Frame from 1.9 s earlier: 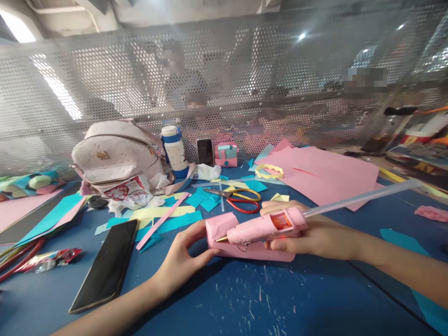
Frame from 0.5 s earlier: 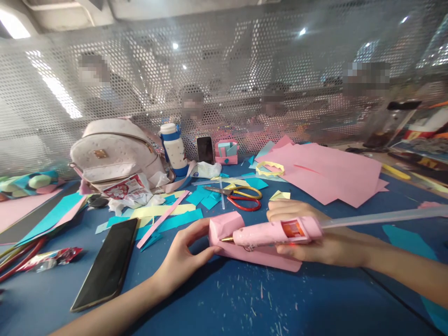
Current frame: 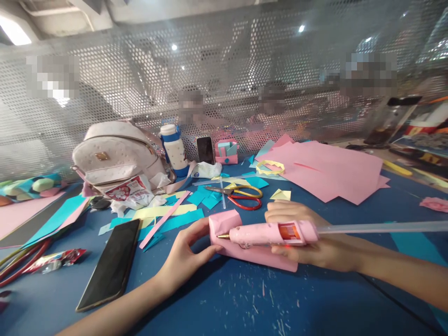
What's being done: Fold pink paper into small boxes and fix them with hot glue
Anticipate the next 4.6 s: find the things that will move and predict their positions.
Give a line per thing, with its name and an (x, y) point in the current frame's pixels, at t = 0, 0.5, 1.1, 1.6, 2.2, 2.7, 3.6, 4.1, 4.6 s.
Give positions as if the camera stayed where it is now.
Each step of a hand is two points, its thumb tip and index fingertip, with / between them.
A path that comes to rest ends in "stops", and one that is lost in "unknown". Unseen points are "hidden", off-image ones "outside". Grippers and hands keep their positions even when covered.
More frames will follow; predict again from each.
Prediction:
pink hot glue gun: (274, 234) (272, 236) (277, 237) (285, 240) (286, 241) (286, 241) (285, 238) (287, 234) (290, 230)
left hand: (222, 245)/(221, 220) (223, 245)/(223, 222) (223, 245)/(223, 223) (223, 245)/(224, 223) (221, 246)/(215, 207) (220, 247)/(223, 222) (220, 245)/(220, 218) stops
right hand: (268, 248)/(290, 242) (267, 250)/(289, 243) (272, 253)/(296, 245) (277, 253)/(304, 246) (277, 255)/(302, 248) (278, 253)/(304, 248) (282, 253)/(307, 247) (283, 250)/(305, 247) (285, 243)/(308, 243)

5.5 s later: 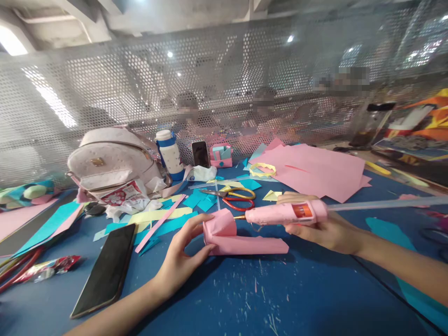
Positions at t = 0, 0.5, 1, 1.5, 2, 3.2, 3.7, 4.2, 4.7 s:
pink hot glue gun: (286, 214) (280, 220) (281, 218) (278, 222) (268, 238) (282, 219) (279, 209) (306, 196) (319, 206)
right hand: (283, 224)/(294, 228) (276, 229)/(289, 231) (278, 227)/(289, 231) (276, 234)/(283, 239) (265, 249)/(287, 244) (279, 229)/(289, 233) (279, 215)/(278, 219) (300, 203)/(312, 209) unknown

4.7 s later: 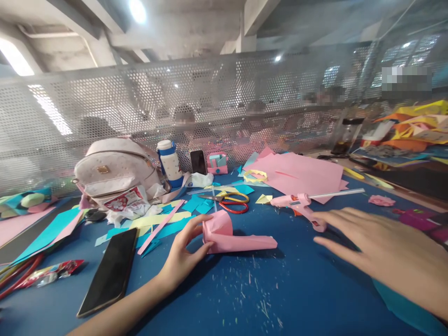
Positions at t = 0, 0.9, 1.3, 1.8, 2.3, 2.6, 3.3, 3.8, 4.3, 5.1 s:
folded pink paper box: (224, 234) (221, 234) (221, 234) (221, 236) (218, 239) (219, 242) (216, 255) (217, 255) (219, 234) (222, 246)
left hand: (210, 241)/(209, 218) (207, 245)/(207, 224) (207, 245)/(208, 224) (208, 249)/(210, 230) (196, 253)/(212, 233) (201, 248)/(216, 241) (219, 251)/(216, 256) (219, 250)/(216, 257) (220, 257)/(210, 217) (214, 260)/(214, 230)

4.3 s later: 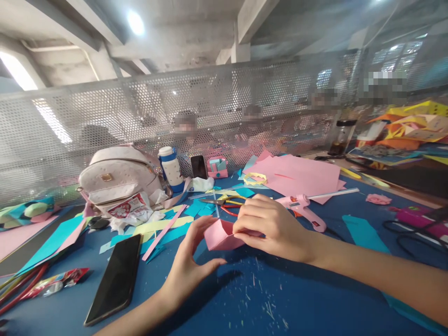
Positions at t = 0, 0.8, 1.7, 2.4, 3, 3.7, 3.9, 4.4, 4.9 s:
folded pink paper box: (223, 236) (226, 248) (228, 252) (225, 246) (226, 247) (227, 249) stops
left hand: (225, 259)/(213, 220) (219, 262)/(218, 233) (220, 268)/(222, 238) (216, 260)/(218, 233) (217, 260)/(224, 240) (219, 265)/(226, 246) (220, 266)/(227, 248) (222, 268)/(229, 250) (221, 269)/(229, 251)
right hand: (237, 230)/(239, 235) (246, 245)/(243, 244) (240, 252)/(239, 251) (239, 246)/(243, 245) (239, 246)/(243, 246) (239, 245)/(240, 247) stops

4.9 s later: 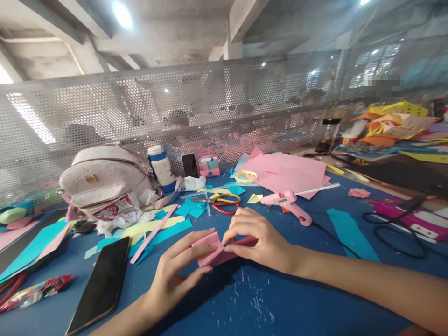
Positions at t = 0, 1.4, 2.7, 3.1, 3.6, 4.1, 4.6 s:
left hand: (209, 268)/(217, 249) (209, 267)/(215, 252) (203, 262)/(214, 257) (206, 264)/(213, 263) (207, 262)/(213, 264) (210, 265)/(214, 267) (209, 264)/(214, 263)
right hand: (226, 246)/(225, 246) (221, 251)/(223, 250) (220, 257)/(222, 256) (220, 261)/(221, 262) (218, 261)/(221, 260) (218, 264)/(222, 264) (219, 259)/(220, 259)

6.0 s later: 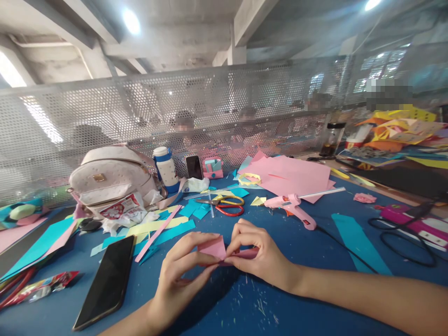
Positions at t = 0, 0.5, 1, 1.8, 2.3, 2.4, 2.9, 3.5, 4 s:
folded pink paper box: (216, 249) (216, 250) (216, 250) (215, 251) (216, 250) (215, 250) (217, 247) (215, 256) (214, 262)
left hand: (214, 262)/(220, 263) (214, 264)/(219, 266) (213, 265)/(215, 268) outside/(234, 327) unknown
right hand: (225, 261)/(227, 260) (225, 261)/(227, 260) (225, 260)/(228, 259) (224, 257)/(228, 258) (226, 257)/(228, 258) (226, 257)/(228, 257) (225, 258)/(228, 258) (226, 263)/(230, 264) (227, 272)/(230, 271)

